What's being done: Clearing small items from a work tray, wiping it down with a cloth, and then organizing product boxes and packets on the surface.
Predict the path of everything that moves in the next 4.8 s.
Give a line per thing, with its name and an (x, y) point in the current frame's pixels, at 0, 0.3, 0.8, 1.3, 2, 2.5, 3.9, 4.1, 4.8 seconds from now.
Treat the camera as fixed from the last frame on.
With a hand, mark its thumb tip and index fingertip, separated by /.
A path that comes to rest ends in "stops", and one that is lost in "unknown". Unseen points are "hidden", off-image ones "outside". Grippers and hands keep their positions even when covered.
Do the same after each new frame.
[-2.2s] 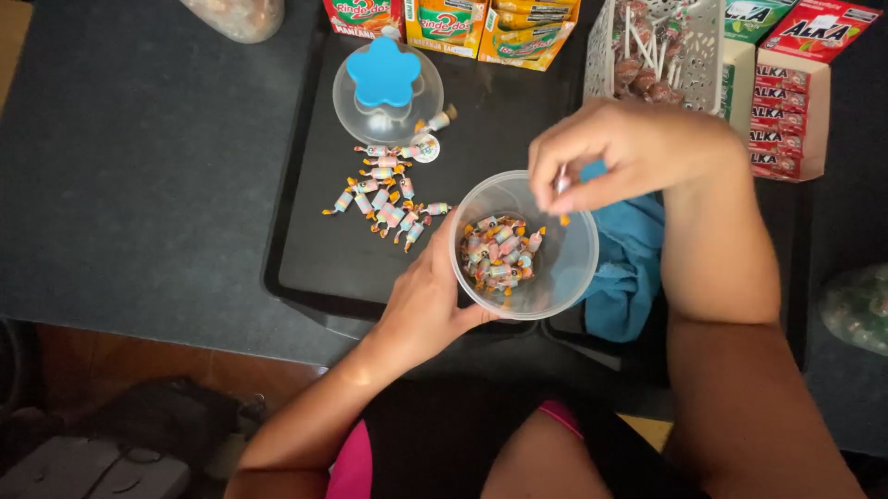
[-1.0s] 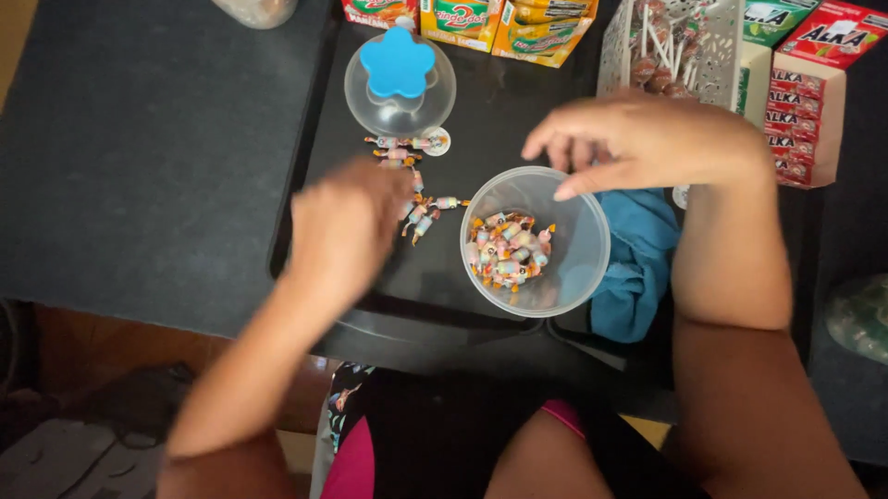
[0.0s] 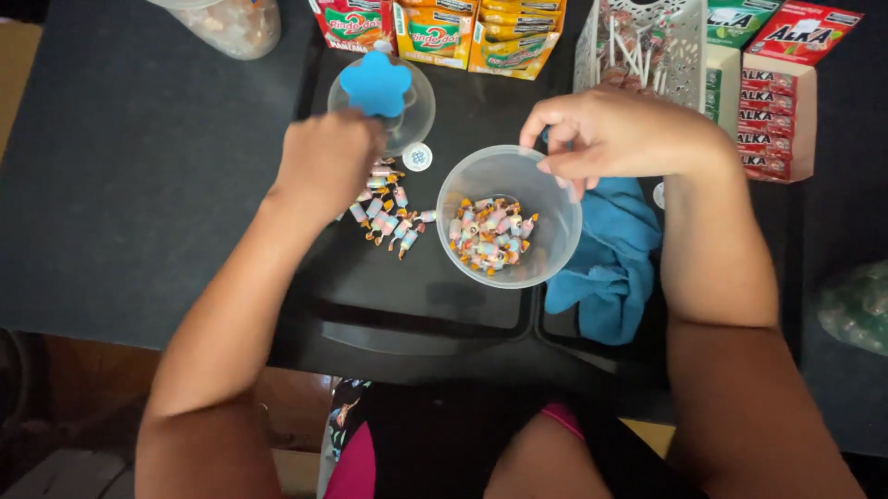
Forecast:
left hand: (351, 148)/(360, 159) (358, 164)/(362, 161) (454, 145)/(450, 121) (429, 139)/(415, 136) (411, 143)/(424, 132) (412, 178)/(412, 163) (414, 245)/(407, 247) (429, 190)/(406, 188) (413, 165)/(395, 157)

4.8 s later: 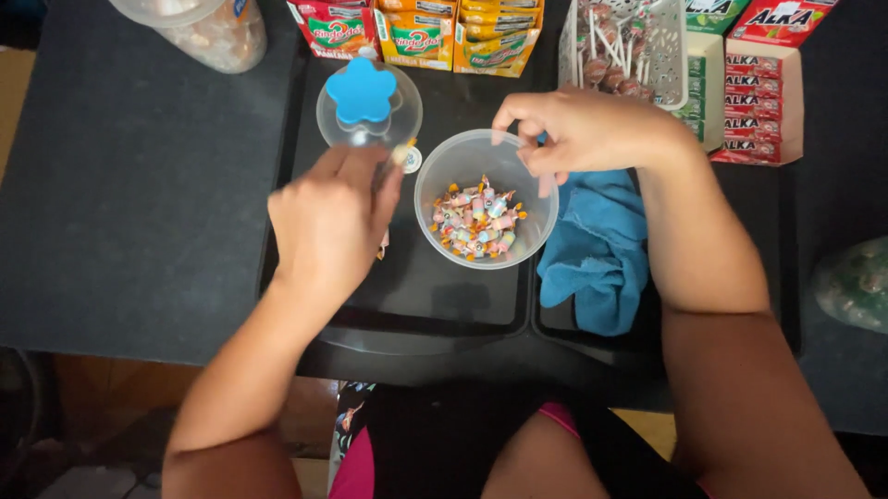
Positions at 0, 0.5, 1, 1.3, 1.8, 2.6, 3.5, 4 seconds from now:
small pastel wrapped candies: (375, 219) (371, 216) (402, 214) stops
left hand: (396, 166)/(379, 159) (391, 239)/(354, 187) (375, 180)/(407, 159) (399, 235)/(373, 215) (417, 157)/(421, 135) (421, 126)/(412, 107) (425, 187)/(422, 178) (397, 168)/(406, 156)

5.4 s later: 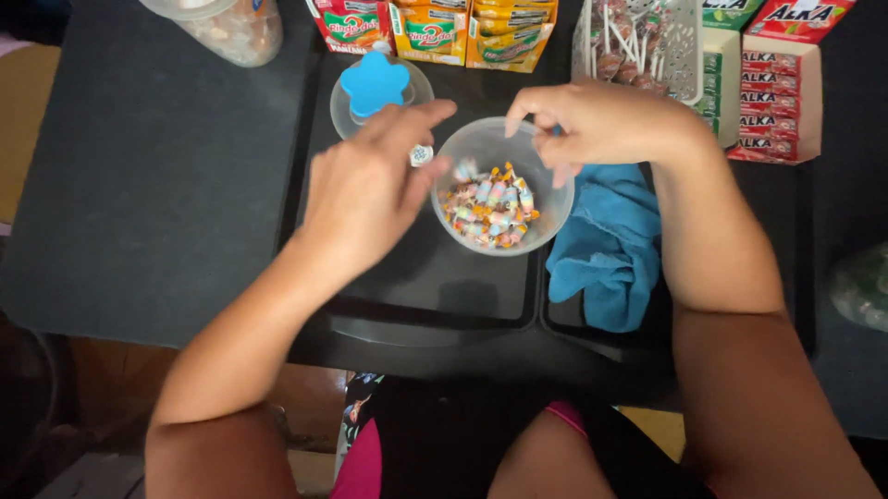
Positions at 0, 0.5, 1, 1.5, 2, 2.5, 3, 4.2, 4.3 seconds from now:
clear plastic candy tub: (501, 187) (481, 183) (490, 222) stops
clear lid with blue flower knob: (380, 97) (388, 96) (343, 71) (486, 127) (375, 259) (421, 263) (477, 381) (476, 280) (382, 231)
blue cloth: (609, 248) (609, 248) (597, 219) (407, 202) (442, 251) (430, 338) (496, 358) (527, 390) (602, 357)
left hand: (439, 163)/(447, 106) (400, 108)/(377, 37) (297, 52)/(327, 8) (388, 118)/(453, 79) (336, 242)/(362, 172) (430, 167)/(466, 192) (444, 360)/(419, 260) (475, 330)/(508, 310) (406, 274)/(415, 244)
right hand: (552, 148)/(512, 142) (534, 131)/(494, 117) (635, 268)/(605, 228) (397, 258)/(406, 167) (390, 226)/(393, 165) (444, 318)/(455, 314) (454, 365)/(445, 256) (585, 374)/(608, 359) (648, 382)/(674, 370)

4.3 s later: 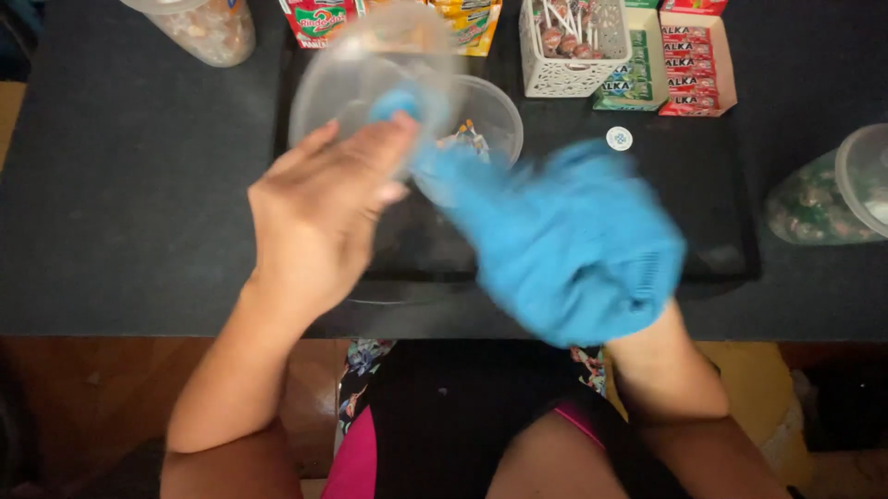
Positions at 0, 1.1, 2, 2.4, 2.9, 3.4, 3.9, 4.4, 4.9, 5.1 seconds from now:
clear plastic candy tub: (469, 136) (469, 136) (469, 136) (469, 136) (469, 136) (469, 136) (469, 136) (500, 97) (843, 51) (833, 51)
clear lid with blue flower knob: (379, 94) (496, 119) (429, 176) (404, 181) (447, 153) (468, 89) (470, 88) (518, 39) (879, 35) (858, 34)
blue cloth: (576, 243) (524, 213) (438, 244) (429, 211) (464, 217) (570, 169) (613, 155) stops
left hand: (398, 175)/(405, 132) (390, 180)/(418, 150) (372, 153)/(418, 127) (369, 165)/(402, 121) (415, 124)/(457, 97) (494, 128)/(476, 32) (496, 134)/(479, 56) (493, 147)/(452, 21) (428, 267)/(449, 248) (423, 272)/(444, 269)
right hand: (618, 261)/(636, 239) (513, 214)/(517, 206) (443, 294)/(409, 269) (443, 232)/(417, 198) (481, 244)/(455, 245) (565, 238)/(536, 169) (534, 229)/(536, 144) (486, 167)/(561, 60) (821, 37)/outside (793, 44)/outside

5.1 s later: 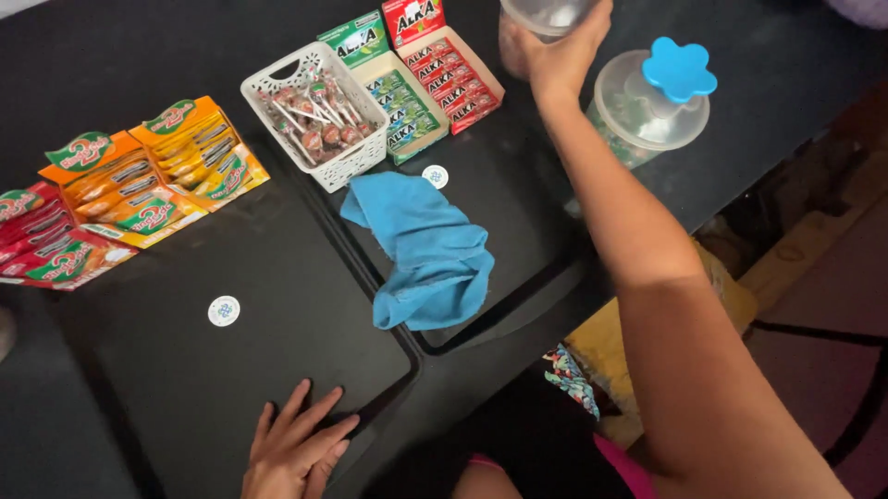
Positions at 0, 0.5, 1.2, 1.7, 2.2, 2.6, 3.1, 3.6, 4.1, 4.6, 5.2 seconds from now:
clear plastic candy tub: (544, 28) (540, 37) (522, 62) stops
clear lid with blue flower knob: (549, 12) (549, 22) (549, 47) (549, 47) (549, 47) (549, 47) hidden hidden hidden hidden hidden
blue cloth: (423, 252) (423, 252) (526, 193) (524, 214) stops
red Alka display box: (445, 69) (445, 69) (445, 69) (468, 100) (455, 88) (445, 118) (212, 314) (243, 278) (235, 287) (252, 252) (233, 271)
bunch of red Alka packets: (451, 83) (451, 83) (451, 83) (464, 100) (453, 90) (442, 119) (192, 352) (229, 306) (247, 379) (218, 319) (218, 319)
red Alka packet: hidden hidden hidden hidden hidden hidden hidden hidden hidden (297, 268) (314, 300)
red Alka packet: hidden hidden hidden hidden hidden hidden hidden hidden hidden (186, 237) (207, 258)
left hand: (339, 441)/(358, 418) (340, 439)/(360, 421) (344, 446)/(358, 429) (353, 437)/(368, 418) (347, 439)/(362, 421) (310, 415)/(302, 375) (190, 357)/(116, 309) (203, 313)/(184, 265) (128, 309)/(202, 253) (174, 318)/(182, 278) (327, 304)/(305, 291)
right hand: (514, 30)/outside (512, 60)/(597, 19) (568, 238)/(545, 203) (484, 125)/(488, 100) (463, 106)/(481, 101) (456, 143)/(458, 141) (328, 345)/(320, 315) (285, 270)/(249, 291) (261, 327)/(239, 258) (268, 245)/(243, 235) (286, 275)/(256, 282)

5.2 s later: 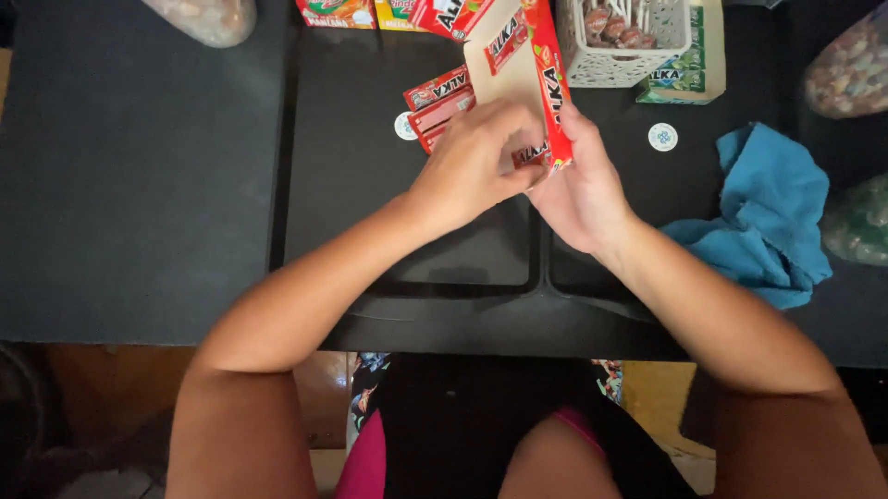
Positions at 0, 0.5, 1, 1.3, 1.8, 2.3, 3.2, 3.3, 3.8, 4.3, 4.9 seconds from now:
blue cloth: (763, 215) (763, 215) (763, 215) (763, 215) (763, 215) (725, 213) (457, 95) (452, 115) (437, 131) (547, 188) (530, 107)
red Alka display box: (516, 72) (577, 82) (550, 102) (563, 89) (473, 132) (445, 139) (446, 137) (436, 136) (419, 126) (470, 121) (481, 171)
red Alka packet: (530, 155) (477, 108) hidden hidden hidden hidden hidden hidden hidden hidden hidden
red Alka packet: (506, 43) (577, 30) (543, 62) (497, 72) (392, 108) stops
left hand: (533, 168)/(534, 140) (457, 129)/(437, 128) (532, 88)/(536, 47) (483, 102)/(483, 73) (396, 93)/(488, 91) (379, 97)/(475, 74) (409, 122)/(472, 102) (394, 116)/(459, 96) (391, 114)/(437, 100) (417, 109)/(468, 94) (426, 220)/(518, 140)
right hand: (559, 107)/(516, 99) (628, 98)/(566, 78) (593, 121)/(529, 110) (616, 107)/(544, 102) (543, 190)/(488, 194) (722, 248)/(736, 188) (458, 140)/(460, 98) (461, 186)/(463, 159) (463, 186)/(422, 99) (485, 236)/(518, 189) (543, 205)/(522, 68)

